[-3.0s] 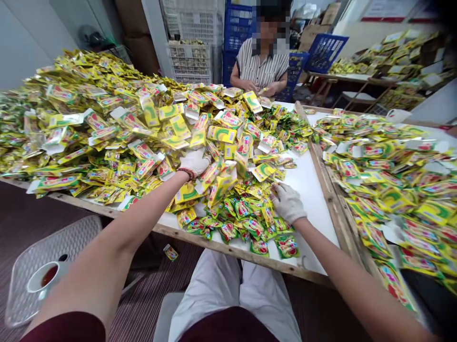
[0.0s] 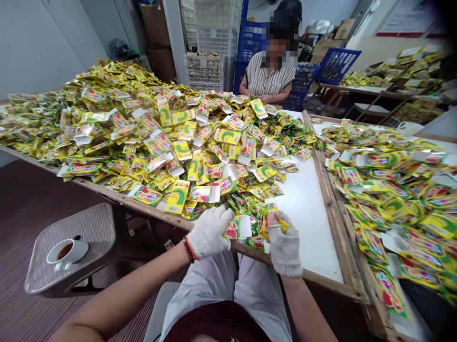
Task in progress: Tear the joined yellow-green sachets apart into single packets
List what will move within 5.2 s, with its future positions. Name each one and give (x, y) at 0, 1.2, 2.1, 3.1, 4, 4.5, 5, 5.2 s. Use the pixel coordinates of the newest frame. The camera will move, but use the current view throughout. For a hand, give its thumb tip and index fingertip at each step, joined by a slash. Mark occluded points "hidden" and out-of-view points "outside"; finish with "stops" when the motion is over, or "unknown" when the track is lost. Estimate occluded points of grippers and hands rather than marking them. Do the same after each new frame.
yellow-green sachet box: (236, 229) (249, 240) (249, 235) (260, 266) hidden hidden hidden hidden
bunch of yellow-green sachets: (275, 223) (260, 239) hidden hidden hidden hidden hidden hidden
bunch of yellow-green sachets: hidden hidden hidden hidden (257, 215) (258, 227) (254, 232) (260, 231)
left hand: (227, 238)/(232, 217) (243, 249)/(248, 228) (249, 246)/(248, 223) (268, 259)/(260, 254) (252, 214)/(249, 207) (250, 218)/(248, 217) (258, 233)/(252, 229) (237, 219)/(235, 207)
right hand: (268, 215)/(266, 215) (261, 236)/(255, 242) (272, 246)/(266, 238) (275, 259)/(272, 266) (264, 214)/(268, 203) (269, 229)/(266, 229) (258, 226)/(255, 215) (256, 230)/(255, 220)

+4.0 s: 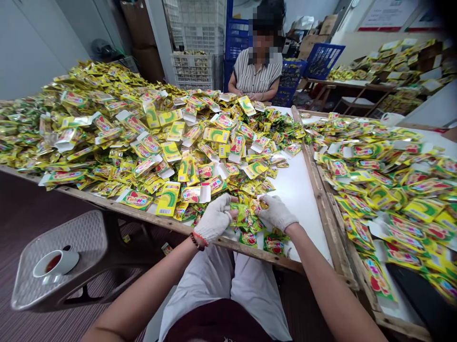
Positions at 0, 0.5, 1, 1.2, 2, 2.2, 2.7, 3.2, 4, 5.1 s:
yellow-green sachet box: (194, 194) (194, 194) (194, 194) (194, 194) (232, 231) (237, 227) (240, 230) (238, 230) hidden hidden
bunch of yellow-green sachets: (248, 213) (248, 225) (245, 230) (251, 228) (249, 232) (250, 226) hidden hidden hidden hidden
bunch of yellow-green sachets: hidden hidden hidden hidden hidden hidden hidden hidden (265, 209) (259, 223)
left hand: (241, 211)/(239, 205) (240, 216)/(239, 215) (248, 230)/(243, 227) (227, 218)/(226, 206) (228, 240)/(230, 218) (234, 238)/(234, 216) (235, 241)/(238, 217) (238, 232)/(233, 221) (247, 221)/(247, 214) (217, 205)/(213, 194)
right hand: (257, 211)/(260, 199) (259, 225)/(257, 225) (249, 223)/(247, 212) (247, 228)/(246, 218) (246, 228)/(243, 222) (248, 221)/(245, 213) (250, 234)/(242, 227) (247, 233)/(247, 241) (265, 205)/(270, 204) (253, 222)/(255, 217)

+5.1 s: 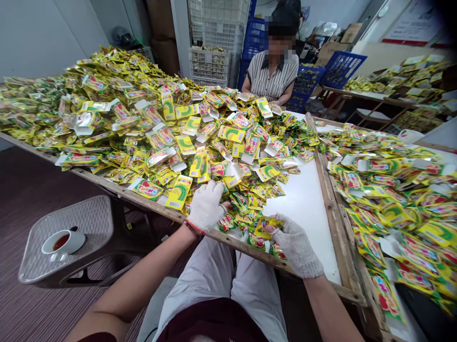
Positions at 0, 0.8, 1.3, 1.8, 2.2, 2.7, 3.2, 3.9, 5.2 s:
yellow-green sachet box: hidden (237, 206) (256, 222) (256, 229) (255, 229) (255, 232) (257, 245) hidden hidden
bunch of yellow-green sachets: (270, 226) (259, 220) (287, 221) (273, 228) hidden hidden hidden hidden hidden
bunch of yellow-green sachets: hidden hidden hidden hidden hidden hidden hidden (288, 237) (263, 228)
left hand: (228, 204)/(225, 192) (235, 219)/(244, 199) (249, 233)/(252, 208) (247, 235)/(252, 217) (244, 238)/(251, 217) (253, 237)/(248, 221) (261, 243)/(252, 232) (257, 200)/(257, 197) (189, 196)/(176, 173)
right hand: (265, 225)/(265, 220) (261, 216)/(258, 210) (290, 221)/(291, 218) (272, 224)/(271, 218) (270, 234)/(262, 227) (263, 236)/(264, 250) (263, 244)/(269, 261) (288, 236)/(294, 230) (263, 227)/(264, 221)

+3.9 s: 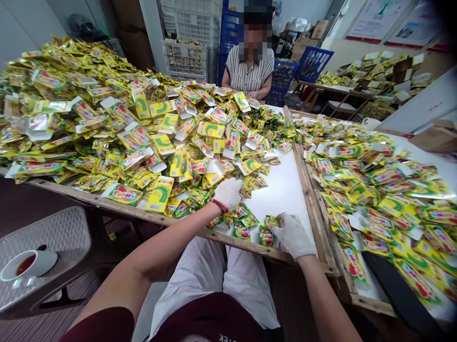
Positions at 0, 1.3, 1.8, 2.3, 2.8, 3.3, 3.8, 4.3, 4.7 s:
yellow-green sachet box: (160, 194) (157, 189) (225, 216) (230, 228) (233, 233) (234, 231) (237, 226) (235, 225) (239, 229)
bunch of yellow-green sachets: (271, 224) (245, 219) (247, 217) (250, 227) (250, 233) (251, 231) hidden hidden hidden
left hand: (239, 193)/(240, 190) (168, 197)/(153, 175) (232, 230)/(227, 207) (220, 239)/(226, 216) (224, 244)/(231, 224) (225, 240)/(234, 219) (227, 236)/(237, 213) (234, 229)/(231, 215) (233, 224)/(233, 222)
right hand: (271, 224)/(277, 217) (245, 218)/(247, 213) (248, 214)/(247, 210) (248, 222)/(247, 218) (251, 228)/(251, 234) (248, 227)/(245, 228) (248, 228)/(245, 229) (246, 226)/(245, 227) (248, 230)/(248, 240)

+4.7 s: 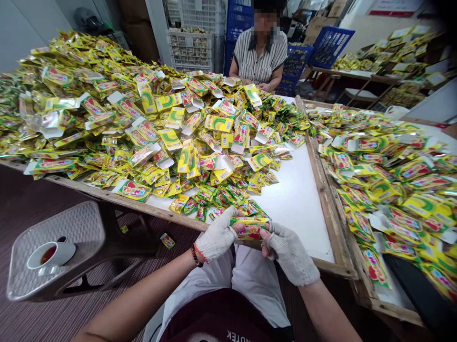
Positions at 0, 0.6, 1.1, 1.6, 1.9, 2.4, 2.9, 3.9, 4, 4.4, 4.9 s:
yellow-green sachet box: (185, 159) (185, 159) (185, 159) (185, 159) (185, 159) (185, 159) (185, 159) (226, 216) (230, 217) (233, 218) (237, 222)
bunch of yellow-green sachets: hidden hidden (245, 204) (246, 204) (254, 206) (262, 204) (243, 214) (253, 211) (255, 211) (258, 216) (259, 226)
left hand: (244, 223)/(243, 220) (227, 191)/(223, 184) (223, 200)/(221, 196) (228, 203)/(220, 198) (225, 207)/(217, 205) (224, 207)/(223, 196) (240, 217)/(233, 212) (231, 220)/(230, 205) (233, 226)/(229, 196) (229, 230)/(231, 206) (234, 235)/(235, 211)
right hand: (260, 229)/(259, 239) (350, 204)/(344, 201) (247, 210)/(245, 198) (247, 207)/(253, 205) (260, 203)/(261, 207) (262, 206)/(269, 212) (246, 216)/(248, 209) (248, 208)/(248, 204) (251, 207)/(250, 205) (260, 214)/(259, 207) (258, 220)/(255, 214)

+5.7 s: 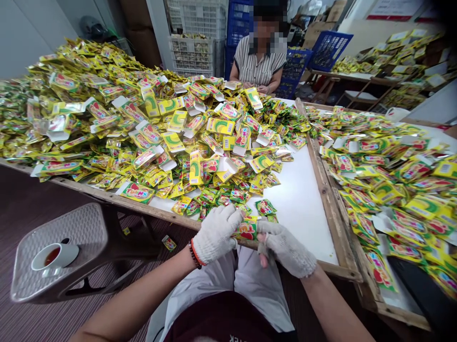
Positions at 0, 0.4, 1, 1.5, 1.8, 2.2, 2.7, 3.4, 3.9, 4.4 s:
yellow-green sachet box: (246, 228) (243, 224) (243, 228) (449, 168) hidden hidden hidden hidden hidden hidden
yellow-green sachet box: hidden hidden hidden hidden hidden hidden hidden hidden (196, 167) (228, 216)
bunch of yellow-green sachets: hidden hidden hidden hidden (264, 209) (272, 207) (265, 211) (255, 216) (262, 215) (253, 214)
left hand: (230, 235)/(241, 215) (248, 236)/(236, 199) (242, 224)/(236, 216) (239, 193)/(232, 192) (242, 197)/(237, 188) (258, 191)/(259, 189) (259, 198)/(256, 205) (257, 212)/(259, 208) (203, 174)/(191, 160) (231, 216)/(231, 203)
right hand: (256, 233)/(244, 233) (253, 229)/(244, 230) (251, 230)/(252, 237) (330, 202)/(323, 198) (264, 205)/(270, 206) (273, 204)/(274, 202) (268, 205)/(267, 205) (257, 210)/(256, 207) (257, 212)/(258, 210) (252, 209)/(250, 204)

